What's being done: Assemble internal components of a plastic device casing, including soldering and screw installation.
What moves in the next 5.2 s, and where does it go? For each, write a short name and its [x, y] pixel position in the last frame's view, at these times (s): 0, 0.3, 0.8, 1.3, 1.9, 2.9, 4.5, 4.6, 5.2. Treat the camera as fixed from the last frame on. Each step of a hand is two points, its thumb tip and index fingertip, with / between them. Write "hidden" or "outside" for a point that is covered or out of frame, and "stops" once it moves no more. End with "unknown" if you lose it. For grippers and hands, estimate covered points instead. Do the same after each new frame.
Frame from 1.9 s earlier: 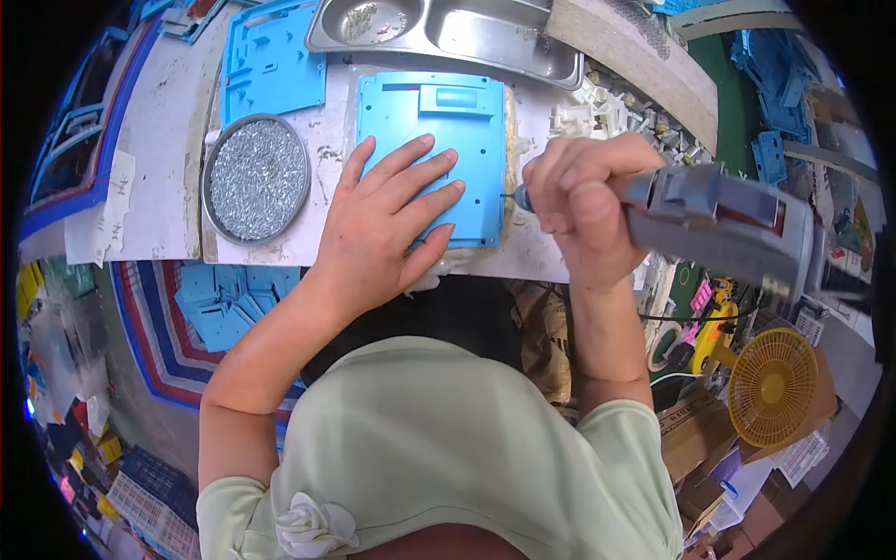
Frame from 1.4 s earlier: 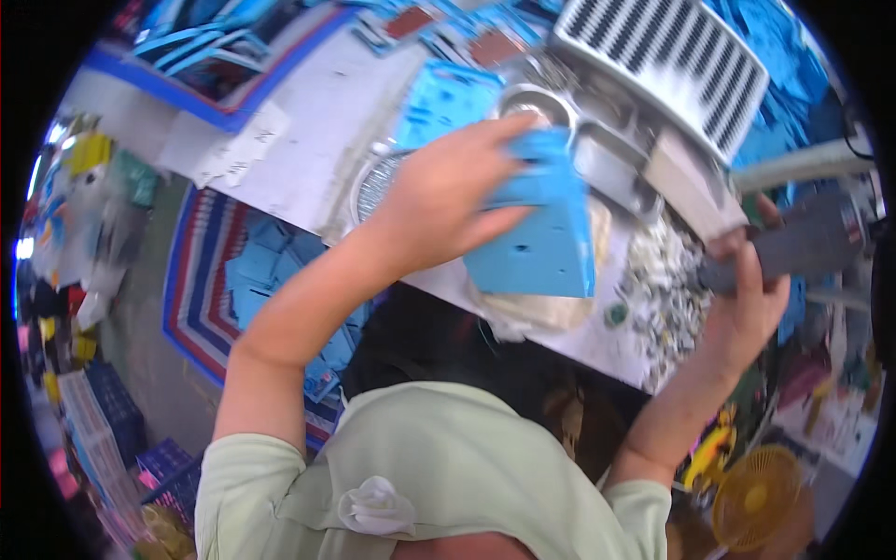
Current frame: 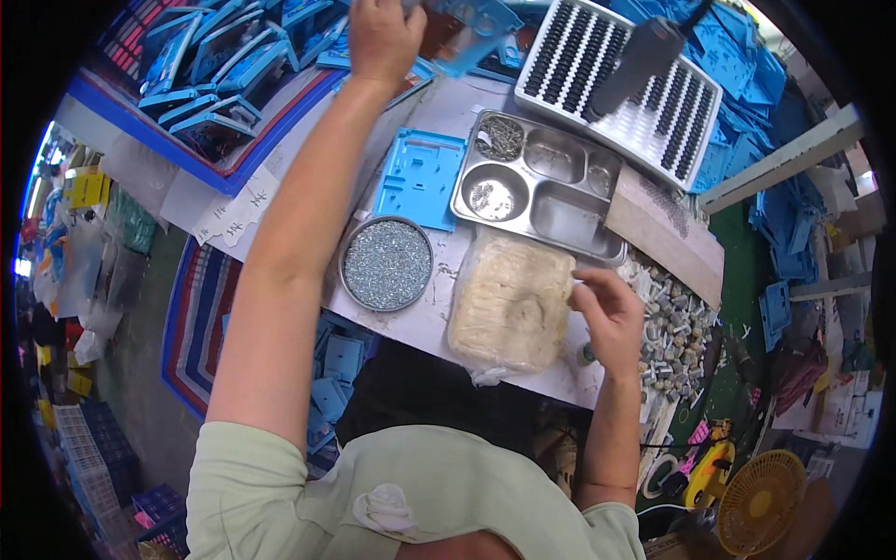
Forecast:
open blue casing with circuit board: [459, 31] [536, 232] [513, 307] [519, 297] stops
left hand: [414, 11]/outside [529, 176]/[552, 144] [535, 279]/[551, 253] [490, 360]/[497, 346] [516, 367]/[525, 359] [435, 396]/[439, 387] [451, 353]/[461, 340] [455, 354]/[461, 341] [515, 246]/[519, 234]
right hand: [576, 289]/[574, 276] [601, 255]/[547, 244] [560, 323]/[568, 297] [559, 294]/[562, 294] [581, 306]/[579, 262] [466, 362]/[472, 337] [537, 344]/[537, 332] [531, 350]/[534, 337] [645, 301]/[649, 293]

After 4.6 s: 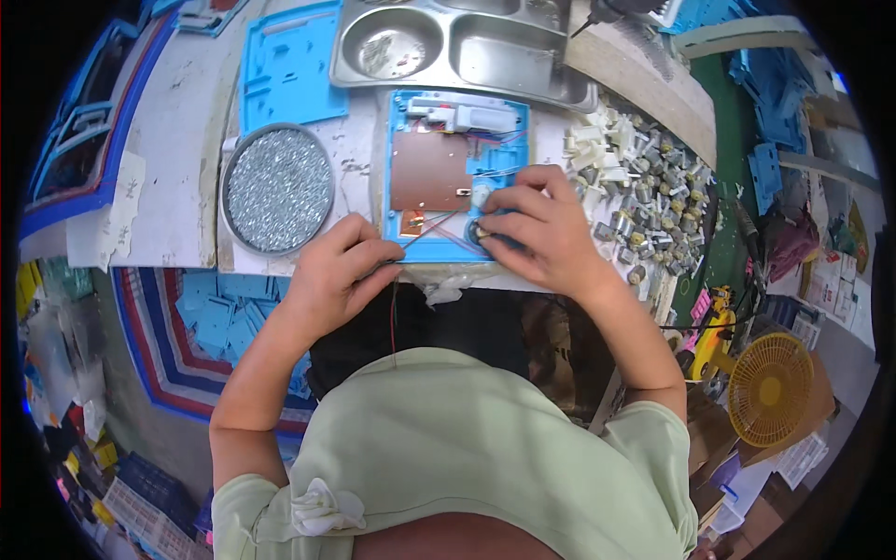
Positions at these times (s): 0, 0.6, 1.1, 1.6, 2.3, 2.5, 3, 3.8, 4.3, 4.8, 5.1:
white plastic gear housing: hidden [637, 149] [643, 194] [508, 277] [569, 272] [580, 246] [507, 198] [490, 195] [492, 204] stops
small gray motor: hidden hidden hidden hidden hidden hidden hidden hidden [649, 196] [603, 220] [611, 214]
left hand: [393, 271]/[395, 254] [430, 110]/[433, 92] [514, 42]/[514, 33] [406, 250]/[414, 211] [502, 175]/[493, 165] [504, 170]/[491, 166] [458, 181]/[455, 173] [448, 201]/[456, 186] [462, 206]/[462, 176] [607, 243]/[604, 207] [641, 65]/[629, 56]
right hand: [489, 240]/[489, 225] [628, 154]/[633, 145] [627, 205]/[643, 199] [506, 298]/[523, 262] [559, 305]/[568, 259] [565, 273]/[583, 236] [528, 213]/[524, 193] [495, 223]/[492, 194] [631, 190]/[643, 181] [590, 244]/[589, 203] [605, 239]/[616, 185]

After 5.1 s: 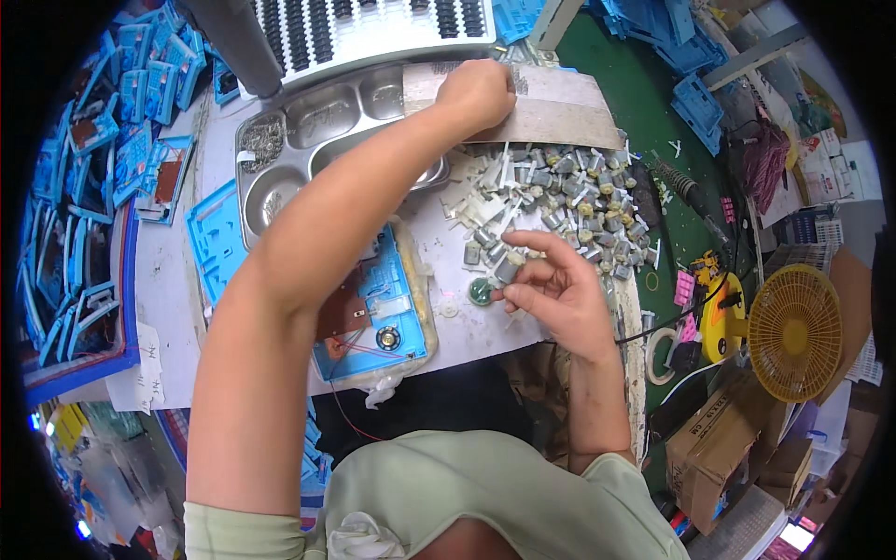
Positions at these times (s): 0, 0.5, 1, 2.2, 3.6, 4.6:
small gray motor: [507, 269] [533, 276] [497, 285] [421, 352] [395, 269] [391, 274]
left hand: [511, 96]/[500, 93] [528, 90]/[528, 86] [413, 302]/[428, 291] [399, 357]/[390, 346] [376, 341]/[376, 325] [344, 282]/[343, 270]
right hand: [509, 295]/[503, 238] [536, 298]/[531, 255] [510, 294]/[488, 271] [429, 357]/[405, 338] [401, 282]/[399, 258] [388, 277]/[391, 258]

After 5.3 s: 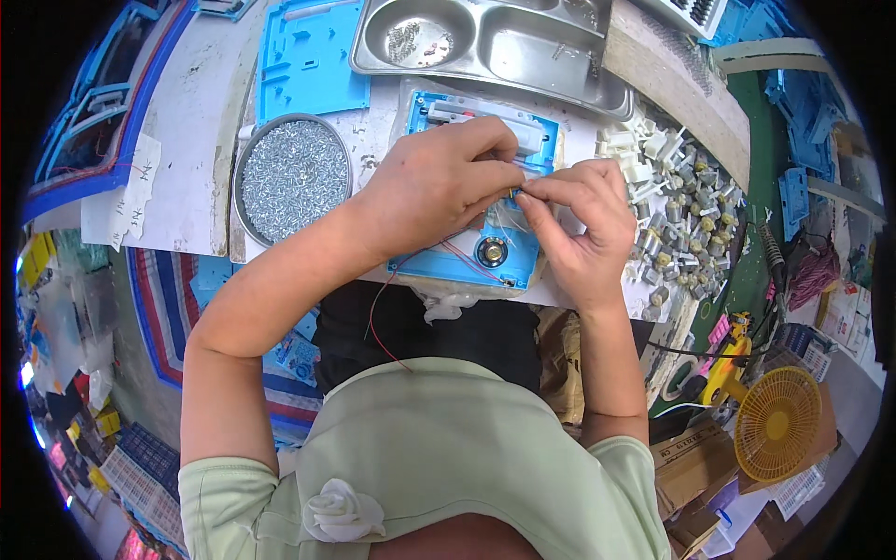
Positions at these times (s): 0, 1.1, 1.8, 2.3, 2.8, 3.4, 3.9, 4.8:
left hand: [494, 192]/[520, 176] [470, 162]/[487, 150] [500, 149]/[509, 142] [487, 169]/[492, 151] [442, 127]/[438, 119] [459, 194]/[467, 186] [466, 192]/[473, 187] [507, 184]/[517, 176]
right hand: [526, 198]/[537, 189] [527, 177]/[531, 165] [466, 209]/[466, 193] [647, 313]/[657, 299] [480, 163]/[480, 145] [509, 184]/[522, 174] [507, 185]/[520, 175] [639, 323]/[654, 304]

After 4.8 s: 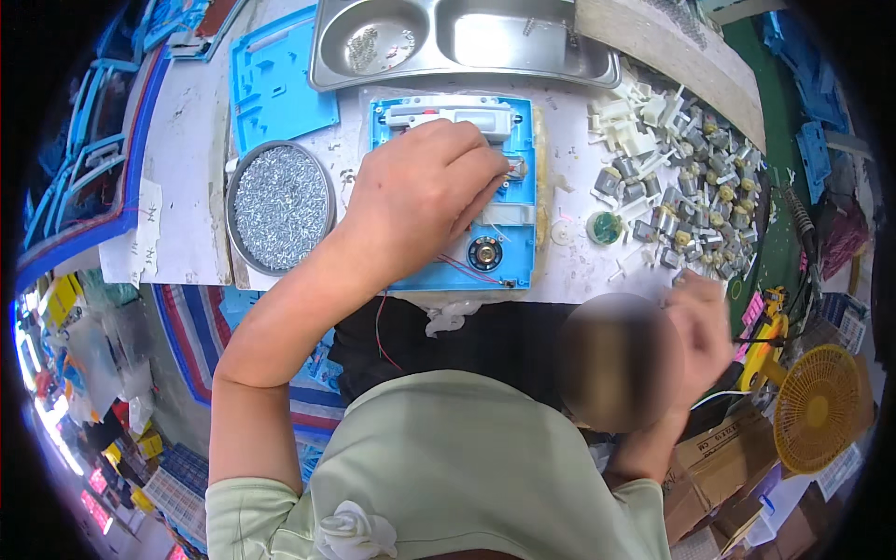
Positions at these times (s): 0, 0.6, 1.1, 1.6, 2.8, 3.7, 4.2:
black soldering iron: [805, 230] [812, 262] [690, 250] [625, 248] [616, 242] [627, 242] [627, 238]
right hand: [659, 314]/[674, 292] [821, 301]/[819, 288] [699, 289]/[705, 243] [612, 273]/[637, 246] [600, 266]/[623, 235] [610, 265]/[636, 232] [610, 261]/[634, 230]

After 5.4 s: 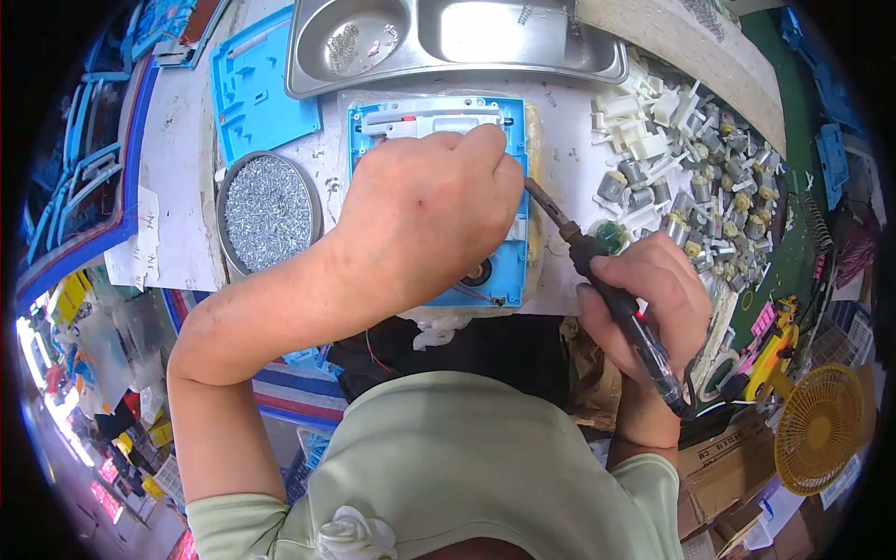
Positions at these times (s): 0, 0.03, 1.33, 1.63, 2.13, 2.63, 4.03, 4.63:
black soldering iron: [602, 277] [603, 275] [618, 265] [626, 270] [619, 265] [605, 209] [580, 142] [552, 248]
left hand: [474, 197]/[479, 191] [473, 195]/[480, 189] [452, 219]/[491, 186] [465, 219]/[498, 200] [348, 183]/[341, 177] [451, 157]/[448, 149] [436, 167]/[421, 165] [430, 160]/[413, 157]
right hand: [584, 281]/[603, 263] [585, 280]/[606, 262] [596, 275]/[625, 253] [605, 282]/[637, 259] [596, 278]/[627, 252] [570, 240]/[615, 176] [537, 177]/[576, 115] [537, 258]/[544, 231]

